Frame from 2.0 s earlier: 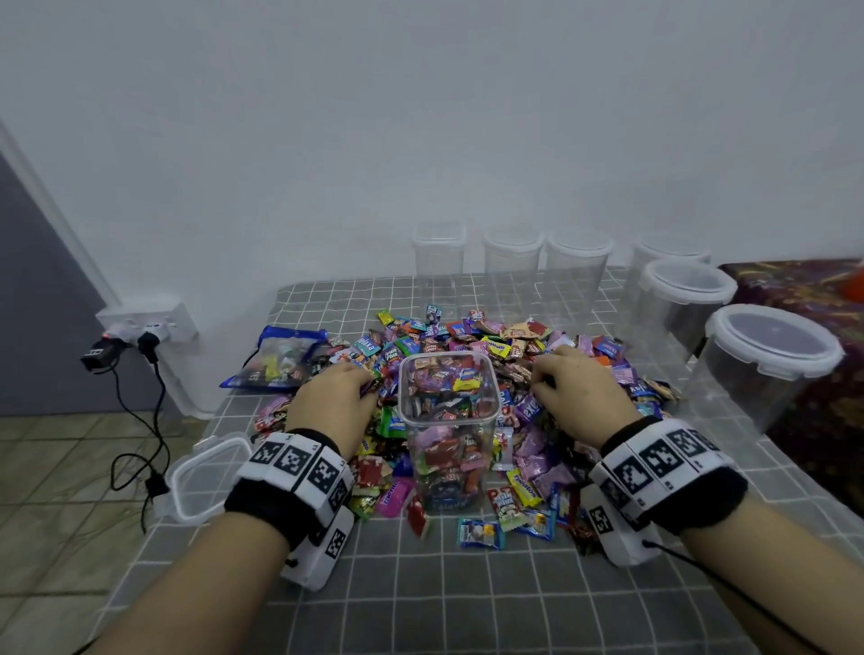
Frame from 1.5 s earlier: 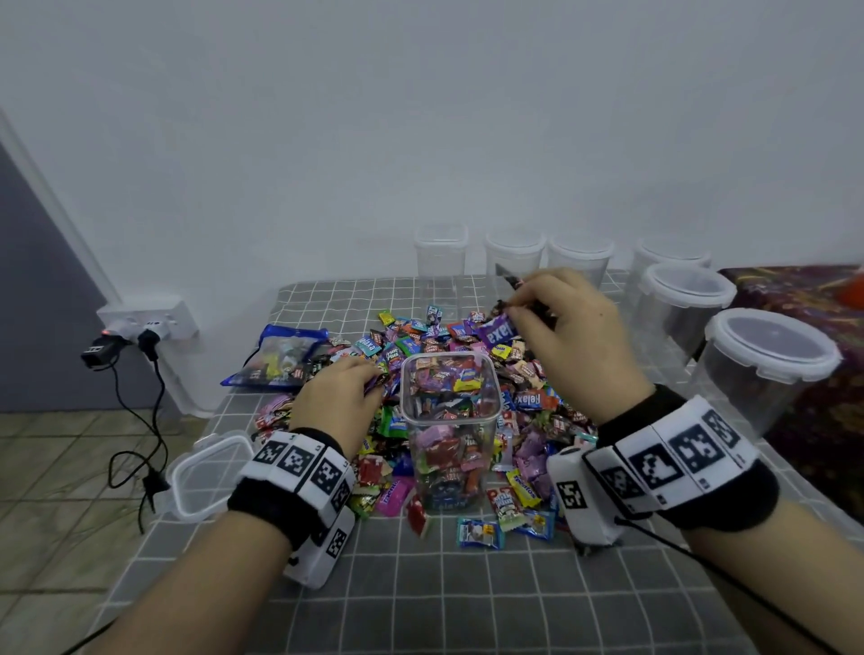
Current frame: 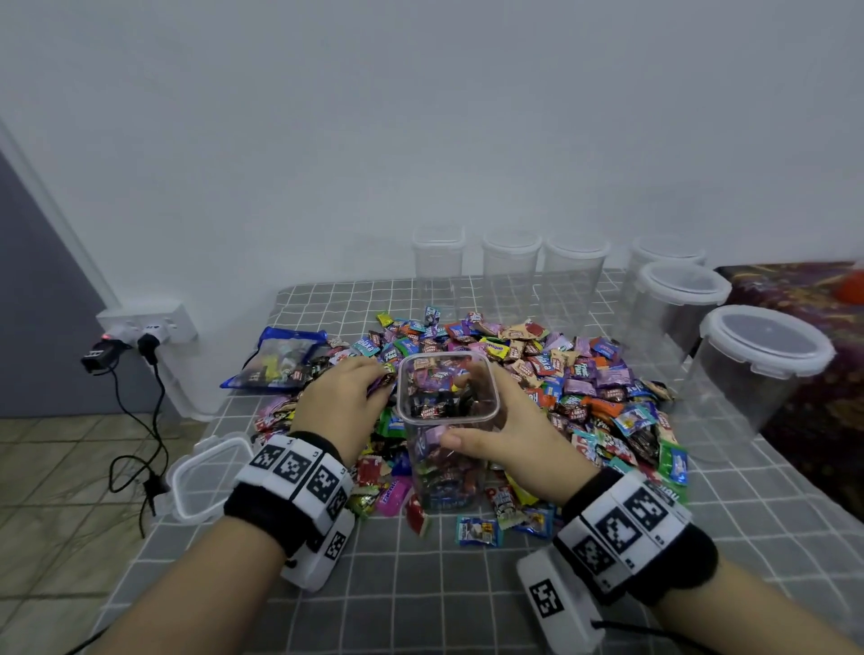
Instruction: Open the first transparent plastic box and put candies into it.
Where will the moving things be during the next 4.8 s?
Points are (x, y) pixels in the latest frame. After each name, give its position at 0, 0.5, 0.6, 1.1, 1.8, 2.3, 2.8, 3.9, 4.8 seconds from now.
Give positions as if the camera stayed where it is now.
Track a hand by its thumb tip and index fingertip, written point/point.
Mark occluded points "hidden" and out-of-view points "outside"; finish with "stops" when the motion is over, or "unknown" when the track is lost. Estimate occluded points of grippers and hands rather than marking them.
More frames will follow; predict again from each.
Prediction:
handful of purple, orange and yellow candies: (381, 381) (405, 326) (425, 336) (454, 387) (441, 400) (441, 400) (441, 400) (441, 400) hidden
handful of pink and orange wrapped candies: hidden hidden hidden hidden hidden hidden (531, 413) (538, 361) (433, 388)
handful of yellow, blue and beige candies: hidden hidden hidden hidden hidden hidden (364, 430) (371, 394) (374, 393)
left hand: (387, 377)/(387, 367) (419, 327)/(419, 306) (440, 339)/(442, 318) (478, 379)/(480, 358) (373, 334)/(380, 334) (389, 443)/(351, 381) (372, 444)/(367, 426) (380, 389)/(374, 381) (386, 389)/(379, 381)
right hand: (439, 438)/(454, 365) (437, 439)/(453, 359) (434, 437)/(453, 362) (434, 438)/(453, 363) (489, 457)/(490, 374) (503, 449)/(511, 367) (516, 440)/(504, 394) (543, 345)/(544, 355) (417, 374)/(431, 373)

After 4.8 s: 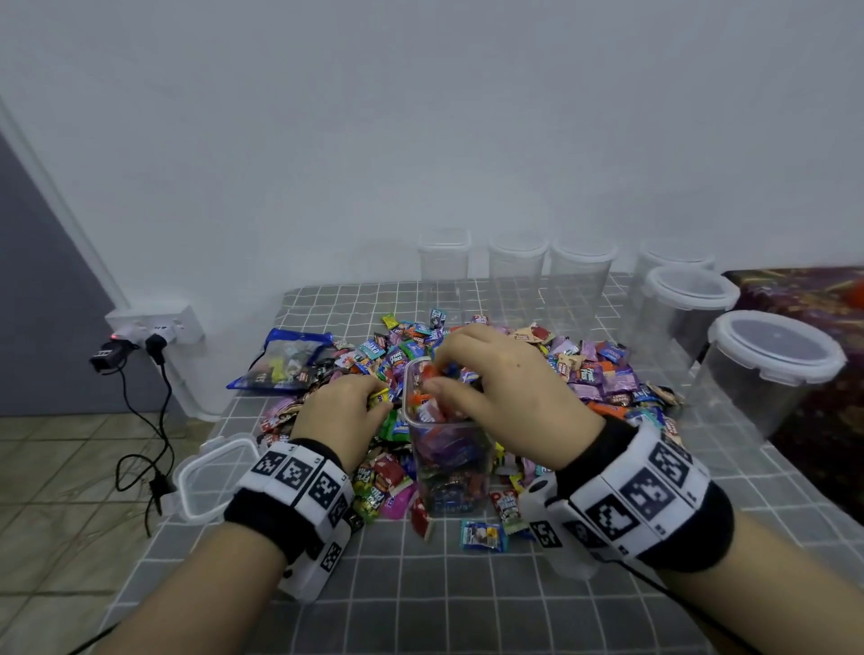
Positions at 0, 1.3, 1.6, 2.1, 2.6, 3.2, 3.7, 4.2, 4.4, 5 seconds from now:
handful of yellow, blue and beige candies: (379, 396) (398, 316) (444, 353) (449, 388) (449, 388) (449, 388) (449, 388) (449, 388) (449, 388) hidden
handful of red and brown wrapped candies: hidden hidden hidden hidden hidden hidden (521, 430) (529, 404) (544, 389) (445, 355)
handful of mauve and black wrapped candies: hidden hidden hidden hidden hidden hidden (379, 433) (377, 421) (377, 416) (380, 407)
left hand: (392, 392)/(385, 383) (421, 317)/(419, 295) (475, 357)/(473, 323) (421, 325)/(441, 323) (376, 406)/(349, 372) (398, 470)/(395, 419) (383, 440)/(392, 433) (381, 411)/(384, 418) (381, 400)/(384, 409) (384, 390)/(389, 394)
right hand: (423, 377)/(437, 376) (449, 452)/(463, 366) (446, 449)/(458, 363) (451, 454)/(464, 370) (494, 492)/(481, 379) (508, 480)/(486, 385) (505, 446)/(491, 415) (526, 402)/(526, 405) (539, 387)/(544, 391) (449, 358)/(448, 356)

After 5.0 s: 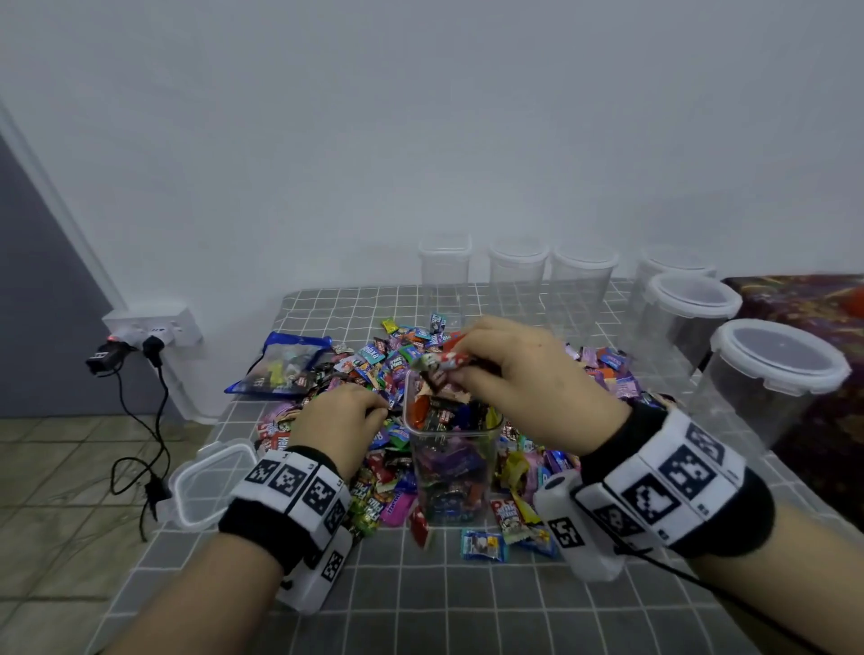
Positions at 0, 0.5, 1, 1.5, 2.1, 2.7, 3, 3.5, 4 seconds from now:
first clear square plastic box: (454, 443) (454, 443) (453, 442) (455, 444) (457, 445) (455, 443) (454, 441) (415, 365) (343, 270)
handful of red and brown wrapped candies: (447, 362) (448, 383) (451, 393) hidden hidden hidden hidden hidden hidden
handful of mauve and black wrapped candies: (379, 413) (380, 411) (376, 364) (452, 380) (456, 389) (458, 381) (458, 381) (417, 293) (331, 225)
left hand: (384, 396)/(389, 399) (389, 395)/(388, 396) (393, 353)/(404, 340) (463, 369)/(466, 351) (437, 394)/(450, 393) (453, 425)/(412, 345) (471, 467)/(447, 370) (428, 372)/(402, 312) (357, 257)/(307, 242)
right hand: (450, 365)/(450, 363) (472, 382)/(455, 359) (456, 459)/(462, 375) (455, 454)/(463, 366) (458, 456)/(468, 380) (502, 444)/(510, 390) (503, 448)/(526, 397) (502, 451)/(527, 407) (499, 451)/(526, 408)

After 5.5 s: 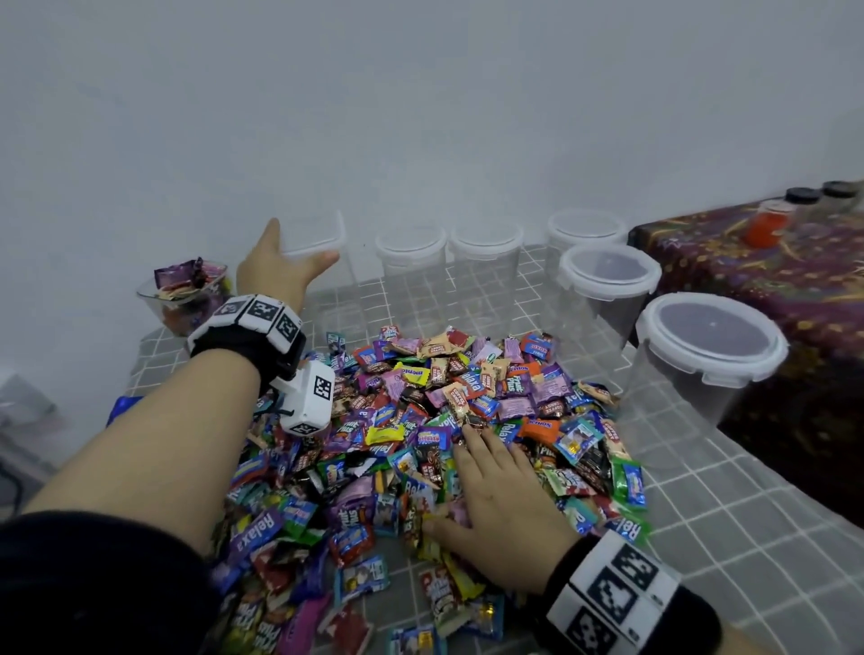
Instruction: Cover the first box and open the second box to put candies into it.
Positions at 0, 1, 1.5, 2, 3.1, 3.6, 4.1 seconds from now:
second clear square plastic box: (319, 266) outside (298, 643) (319, 595) (333, 600) (341, 587) (343, 573)
square clip-on plastic lid: (311, 230) (249, 559) (265, 574) (285, 539) (277, 577) (270, 592) (273, 582)
left hand: (329, 247)/(271, 216) outside/(263, 476) outside/(246, 489) (229, 465)/(258, 469) (214, 523)/(207, 597) (237, 519)/(218, 599) (247, 501)/(257, 504)
right hand: (422, 512)/(449, 433) (419, 514)/(449, 436) (422, 511)/(445, 436) (326, 448)/(349, 441) (355, 469)/(360, 499) (344, 498)/(376, 489) (344, 616)/(311, 488)

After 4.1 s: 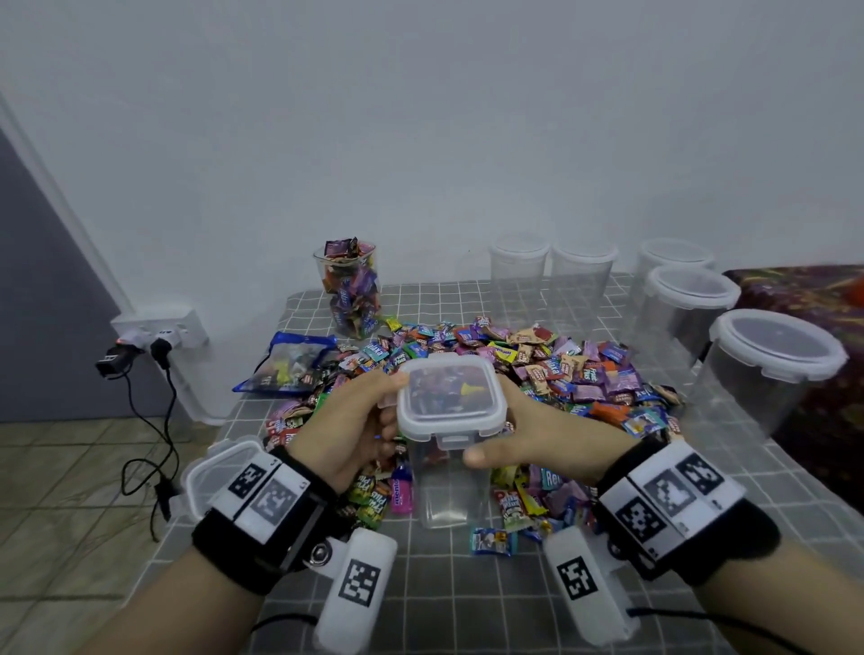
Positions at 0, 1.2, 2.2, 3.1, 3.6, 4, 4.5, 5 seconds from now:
square clip-on plastic lid: (451, 396) (209, 478) (212, 469) stops
handful of assorted wrapped candies: hidden hidden hidden hidden hidden (520, 423) (524, 411) (507, 346)
light blue wrapped candy: (491, 542) (491, 542) (493, 541) (509, 503) stops
left hand: (411, 377)/(405, 390) (238, 494)/(213, 424) (366, 545)/(363, 553) (403, 421)/(390, 376) (411, 439)/(415, 400) (400, 415)/(402, 419) (402, 389)/(403, 390) (407, 380)/(402, 387)
right hand: (464, 462)/(449, 382) (452, 470)/(456, 396) (526, 560)/(484, 548) (528, 407)/(526, 367) (502, 458)/(498, 382) (517, 437)/(509, 409) (535, 412)/(526, 410) (508, 349)/(515, 355)

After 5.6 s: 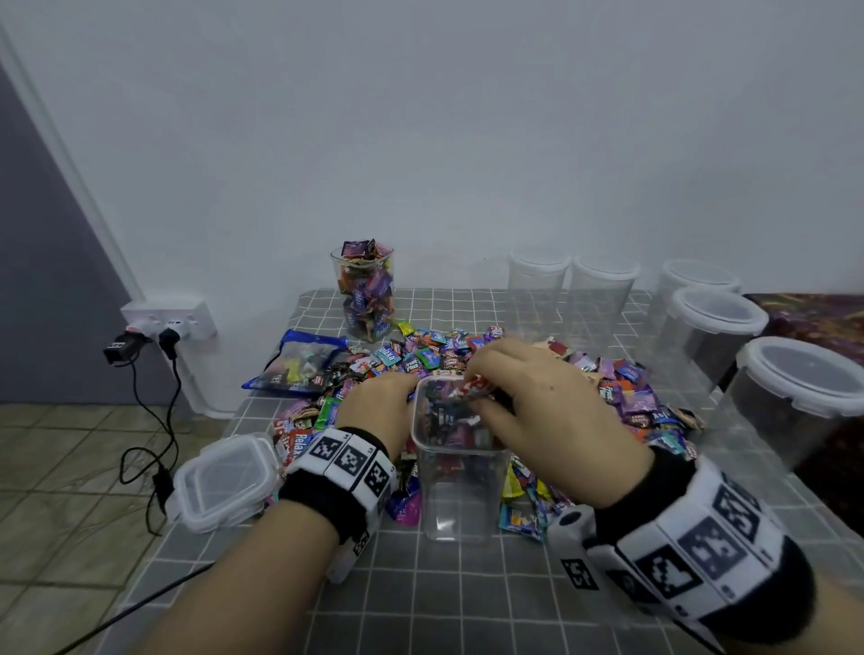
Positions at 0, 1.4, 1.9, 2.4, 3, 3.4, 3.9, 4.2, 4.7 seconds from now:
handful of assorted wrapped candies: (475, 389) (461, 514) (461, 514) (461, 514) hidden hidden hidden hidden hidden
handful of green and purple wrapped candies: hidden (395, 405) (415, 334) (453, 391) (459, 501) stops
dark brown wrapped candy: hidden hidden hidden hidden hidden (625, 573) (526, 471) hidden hidden
left hand: (427, 382)/(418, 391) (425, 388)/(421, 387) (422, 340)/(417, 319) (474, 400)/(478, 361) (468, 381)/(468, 366) (407, 379)/(418, 376) (409, 426)/(402, 442) (414, 418)/(406, 424) (437, 438)/(421, 389)
right hand: (481, 399)/(475, 397) (452, 477)/(476, 398) (446, 471)/(477, 393) (447, 473)/(475, 388) (458, 494)/(489, 371) (606, 561)/(611, 557) (527, 484)/(527, 480) (538, 420)/(533, 415) (498, 464)/(506, 385)

